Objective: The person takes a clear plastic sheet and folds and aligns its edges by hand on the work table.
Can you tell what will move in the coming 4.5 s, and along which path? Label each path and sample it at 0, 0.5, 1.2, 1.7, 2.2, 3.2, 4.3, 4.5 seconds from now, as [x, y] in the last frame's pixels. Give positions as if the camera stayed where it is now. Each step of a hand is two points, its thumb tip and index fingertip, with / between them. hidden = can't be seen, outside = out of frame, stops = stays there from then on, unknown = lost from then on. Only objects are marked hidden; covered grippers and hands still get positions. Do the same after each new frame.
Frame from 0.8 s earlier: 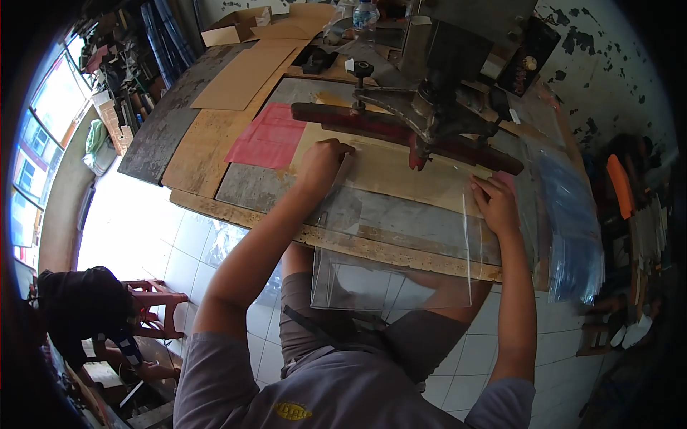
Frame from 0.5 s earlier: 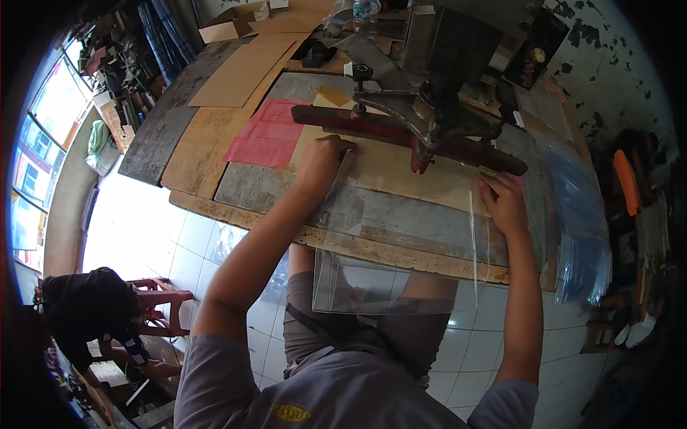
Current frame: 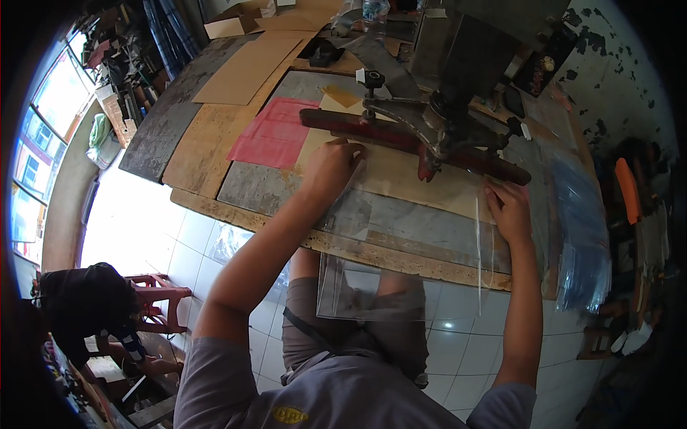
left hand: [361, 157]/[361, 150] [362, 158]/[362, 148] [361, 157]/[362, 146] [363, 158]/[363, 147] [354, 159]/[365, 147] [293, 251]/[279, 228] [305, 235]/[277, 228] [306, 234]/[276, 228]
right hand: [490, 191]/[489, 180] [489, 189]/[486, 178] [488, 190]/[486, 176] [489, 192]/[488, 179] [493, 195]/[492, 186] [493, 292]/[513, 276] stops

